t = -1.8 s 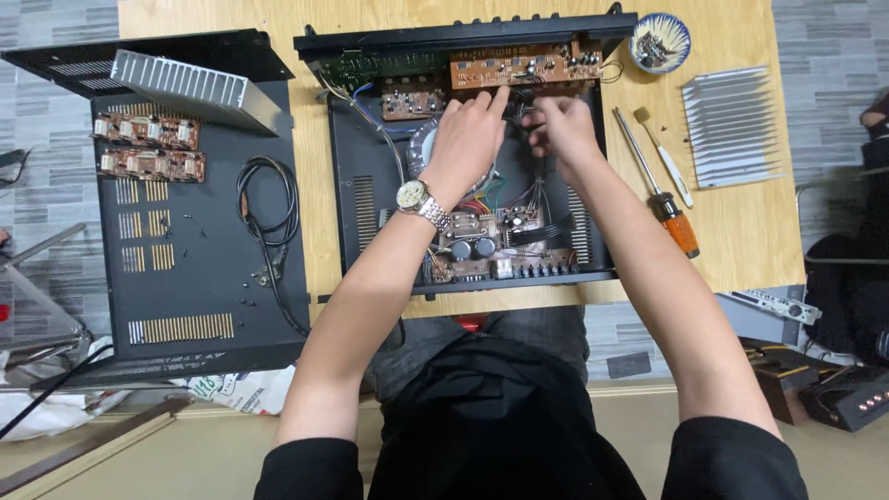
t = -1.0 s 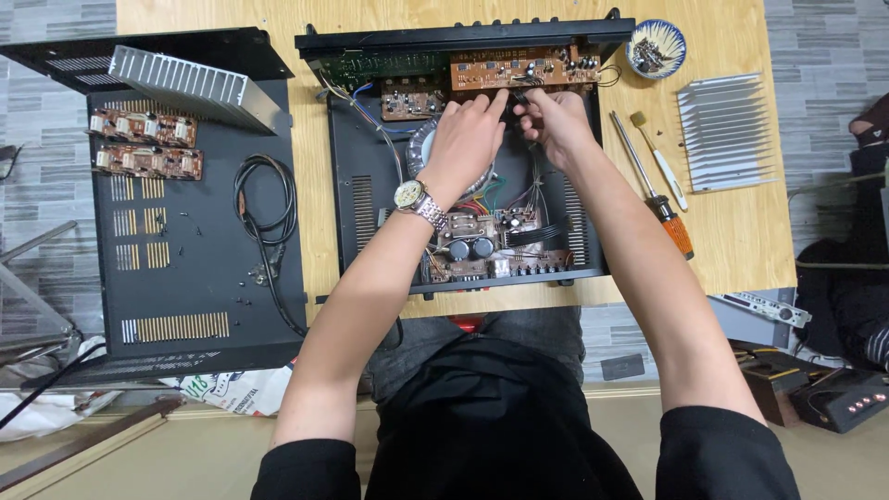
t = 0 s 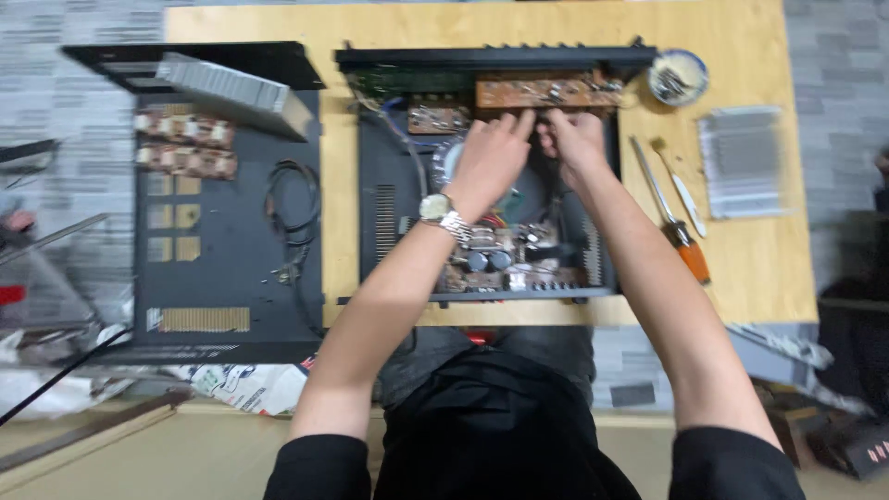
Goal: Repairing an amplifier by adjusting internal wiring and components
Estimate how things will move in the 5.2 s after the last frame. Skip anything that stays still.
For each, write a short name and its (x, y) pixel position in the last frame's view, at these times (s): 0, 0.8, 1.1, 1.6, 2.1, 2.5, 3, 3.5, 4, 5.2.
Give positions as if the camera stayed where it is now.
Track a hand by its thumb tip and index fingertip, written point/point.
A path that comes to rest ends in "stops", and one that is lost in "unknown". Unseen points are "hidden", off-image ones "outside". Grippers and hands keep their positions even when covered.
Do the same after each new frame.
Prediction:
left hand: (527, 147)/(531, 109) (509, 125)/(505, 119) (544, 143)/(537, 123) (539, 161)/(540, 117) (539, 173)/(533, 112) (536, 169)/(535, 114) (538, 161)/(539, 113) (539, 143)/(540, 114) (540, 170)/(539, 120) (524, 149)/(518, 126)
right hand: (545, 114)/(541, 123) (554, 99)/(557, 109) (550, 101)/(553, 114) (545, 105)/(542, 117) (542, 103)/(537, 118) (544, 108)/(543, 125) (547, 112)/(544, 127) (548, 111)/(547, 128) (556, 105)/(550, 121) unknown

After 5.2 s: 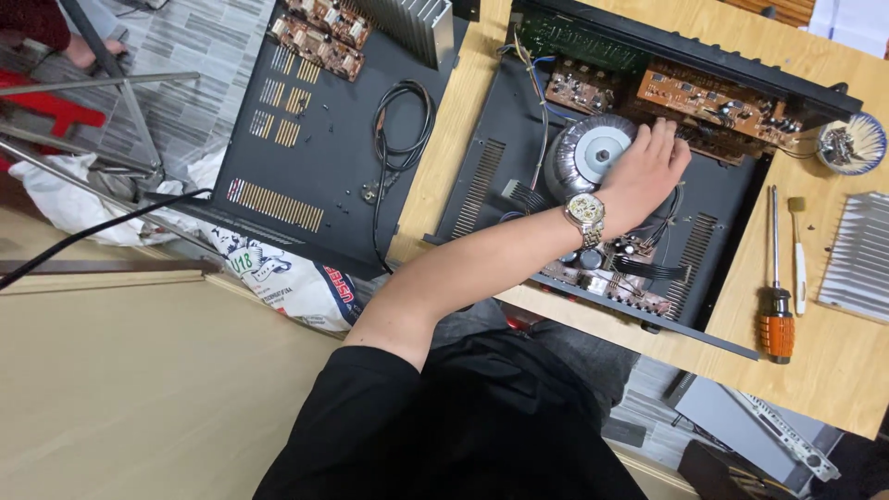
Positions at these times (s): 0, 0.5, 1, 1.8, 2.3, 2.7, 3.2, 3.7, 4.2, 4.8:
left hand: (672, 165)/(678, 139) (672, 163)/(676, 135) (671, 169)/(678, 139) (672, 197)/(683, 160) (670, 196)/(679, 159) (671, 201)/(679, 161) (671, 203)/(673, 163) (676, 206)/(669, 163) (675, 210)/(670, 160) (672, 214)/(672, 158)

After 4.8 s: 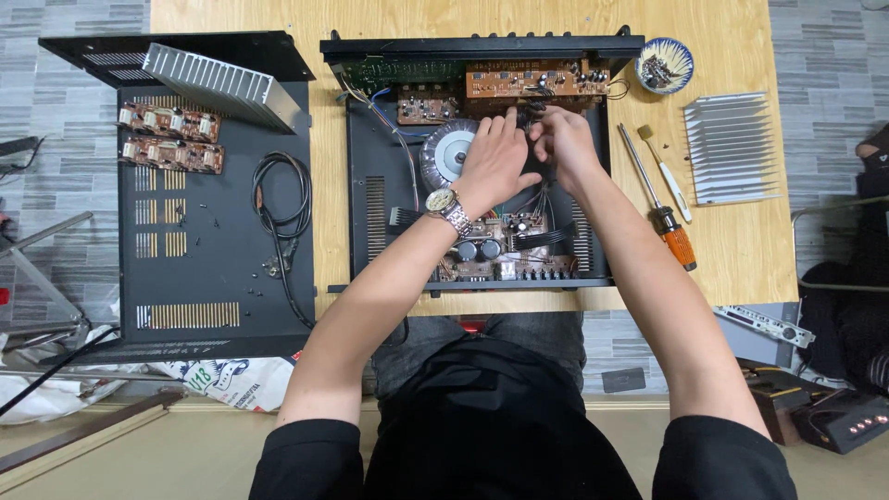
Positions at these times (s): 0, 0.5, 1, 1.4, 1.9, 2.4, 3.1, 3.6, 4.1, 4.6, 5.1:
right hand: (546, 118)/(533, 108) (544, 119)/(531, 108) (544, 109)/(535, 107) (545, 105)/(558, 121) (541, 107)/(557, 124) (538, 105)/(536, 110) (541, 110)/(534, 110) (540, 110)/(530, 106) (539, 110)/(529, 104) (539, 111)/(530, 102) (536, 115)/(526, 113)

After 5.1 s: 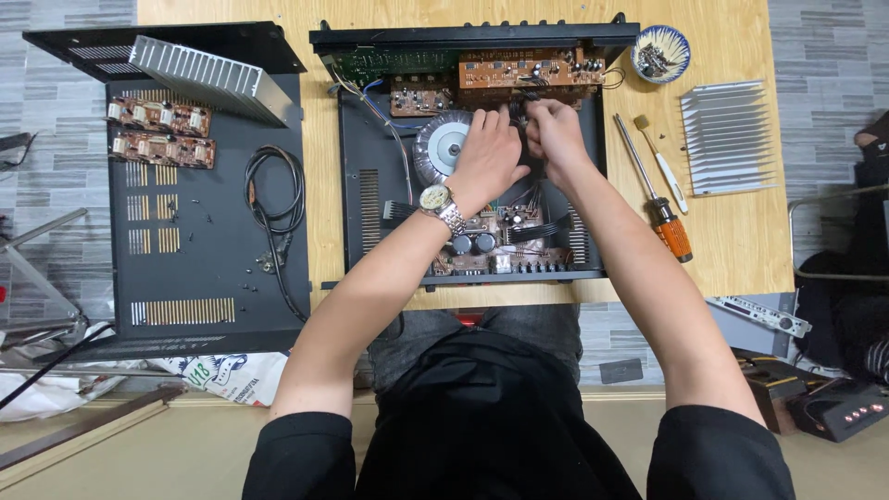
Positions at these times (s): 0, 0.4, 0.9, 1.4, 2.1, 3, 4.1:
black cable with white connector: (520, 111) (511, 108) (513, 109) (534, 96) stops
left hand: (527, 173)/(507, 137) (506, 131)/(496, 101) (508, 123)/(500, 106) (522, 92)/(522, 98) (508, 99)/(493, 88) (499, 93)/(492, 83) (507, 91)/(493, 86)
right hand: (532, 105)/(522, 103) (515, 98)/(512, 115) (523, 103)/(524, 108) (538, 103)/(546, 110) (535, 104)/(546, 107) stops

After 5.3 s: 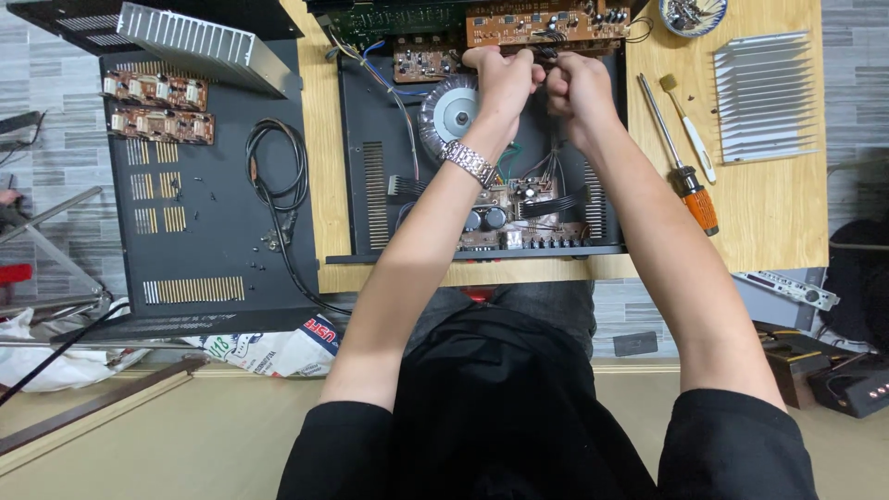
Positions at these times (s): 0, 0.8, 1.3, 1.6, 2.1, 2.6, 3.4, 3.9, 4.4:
small white-handled brush: (689, 126) (689, 126) (689, 126) (693, 130) (705, 114) (556, 124) (586, 127) stops
black cable with white connector: (545, 58) (546, 57) (543, 69) (546, 74) (546, 76) (543, 80) stops
left hand: (521, 55)/(501, 48) (528, 56)/(513, 49) (547, 98)/(529, 74) (536, 77)/(532, 70) (534, 68)/(531, 71) (535, 63)/(531, 75) (526, 58)/(526, 69) stops
right hand: (556, 58)/(565, 73) (555, 61)/(559, 70) (659, 70)/(660, 66) (695, 147)/(717, 153) (714, 139)/(721, 143) (606, 134)/(602, 115) (606, 138)/(603, 132) (604, 137)/(590, 108) (605, 136)/(595, 113)

